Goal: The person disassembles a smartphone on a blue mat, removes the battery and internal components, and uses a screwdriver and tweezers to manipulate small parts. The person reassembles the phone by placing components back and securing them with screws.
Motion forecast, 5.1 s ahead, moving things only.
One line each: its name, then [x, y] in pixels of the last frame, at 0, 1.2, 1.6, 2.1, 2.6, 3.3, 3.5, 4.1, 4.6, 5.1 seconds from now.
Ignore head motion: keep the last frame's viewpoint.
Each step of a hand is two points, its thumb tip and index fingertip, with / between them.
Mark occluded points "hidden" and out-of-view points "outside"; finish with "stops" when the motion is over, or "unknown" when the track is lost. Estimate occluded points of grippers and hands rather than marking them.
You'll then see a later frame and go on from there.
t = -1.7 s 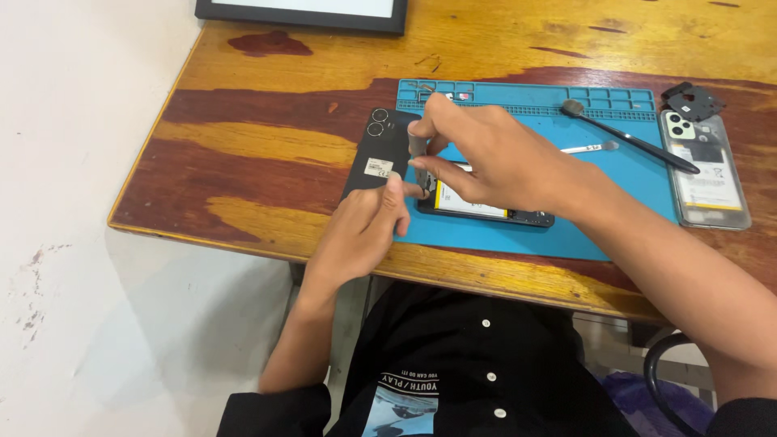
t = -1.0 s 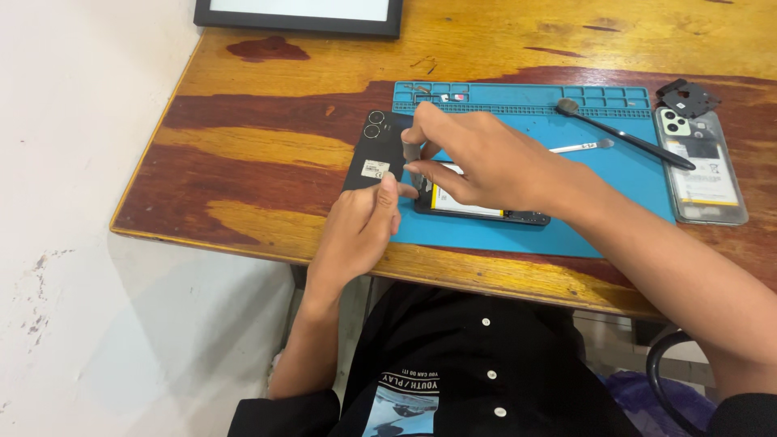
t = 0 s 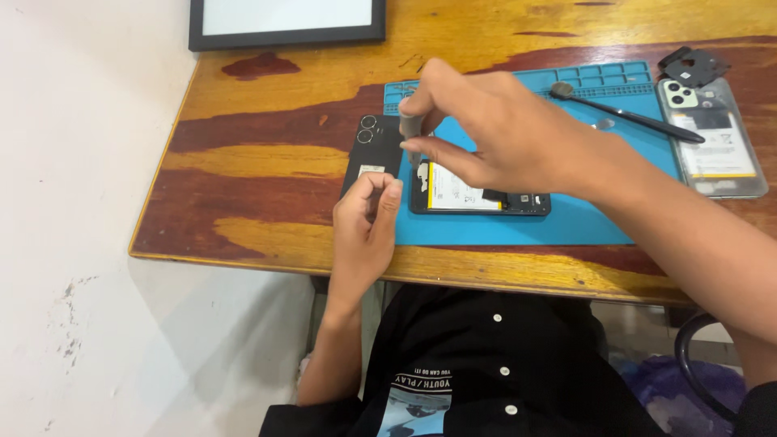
gray precision screwdriver: [410, 131] [401, 165] [397, 171] [396, 173] [395, 176] [408, 157] [408, 161] [409, 150] [418, 136] [416, 135]
left hand: [399, 184]/[400, 193] [348, 192]/[367, 207] [344, 189]/[364, 202] [344, 188]/[367, 200] [344, 188]/[366, 203] [390, 198]/[403, 191] [396, 210]/[410, 199] [422, 231]/[415, 220] [412, 203]/[405, 208] [375, 186]/[395, 202]
right hand: [412, 149]/[421, 111] [407, 186]/[421, 139] [407, 192]/[434, 146] [407, 194]/[430, 150] [405, 197]/[426, 157] [410, 172]/[430, 130] [409, 173]/[420, 137] [409, 164]/[423, 133] [422, 153]/[437, 105] [416, 148]/[448, 97]

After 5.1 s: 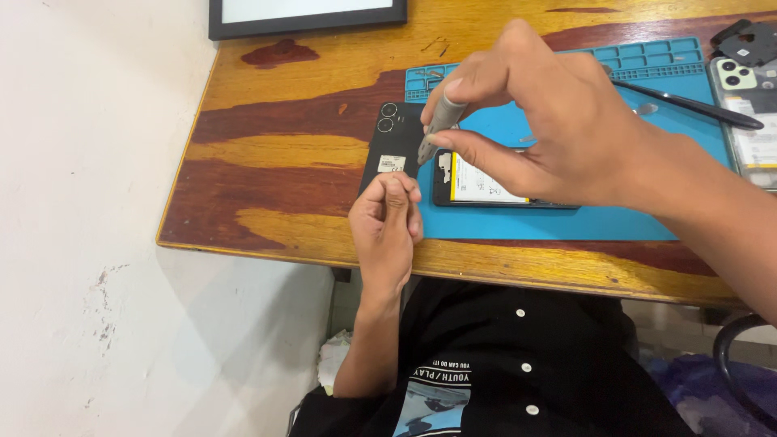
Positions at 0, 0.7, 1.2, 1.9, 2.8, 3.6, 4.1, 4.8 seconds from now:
gray precision screwdriver: [438, 126] [425, 149] [424, 148] [425, 147] [428, 156] [427, 167] [434, 159] [424, 161]
left hand: [395, 178]/[415, 194] [395, 178]/[416, 193] [392, 178]/[414, 192] [402, 180]/[415, 187] [395, 177]/[434, 196] [415, 178]/[434, 194] [385, 188]/[424, 187] [376, 182]/[428, 181]
right hand: [439, 140]/[474, 86] [434, 169]/[445, 127] [429, 173]/[437, 127] [429, 169]/[447, 125] [430, 171]/[439, 140] [429, 183]/[438, 154] [428, 155]/[445, 139] [431, 174]/[433, 143]

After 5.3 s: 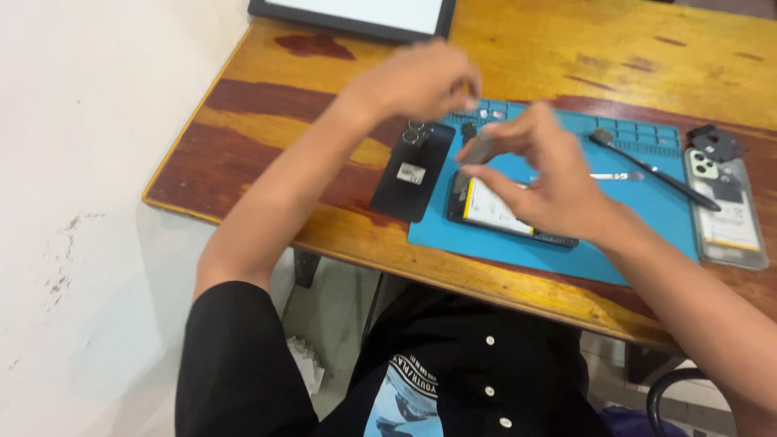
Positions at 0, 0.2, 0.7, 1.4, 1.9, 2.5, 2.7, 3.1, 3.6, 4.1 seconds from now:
gray precision screwdriver: [477, 153] [568, 108] [636, 80] [632, 88] [599, 95] [621, 76] [629, 74] [556, 113] stops
small black speaker module: [469, 134] [469, 134] [465, 149] [481, 125] hidden hidden hidden [483, 142] [483, 142] hidden
left hand: [475, 108]/[474, 95] [475, 131]/[476, 120] [439, 161]/[441, 137] [459, 119]/[452, 112] [514, 140]/[516, 132] [548, 144]/[541, 138] [549, 127]/[536, 117] [483, 96]/[475, 110] [495, 89]/[489, 118] [498, 91]/[492, 124]
right hand: [471, 172]/[497, 137] [568, 116]/[611, 85] [631, 82]/[674, 59] [627, 90]/[666, 59] [597, 92]/[632, 57] [610, 80]/[638, 62] [623, 73]/[636, 78] [547, 120]/[588, 100] [549, 124]/[593, 107] [543, 118]/[585, 101]

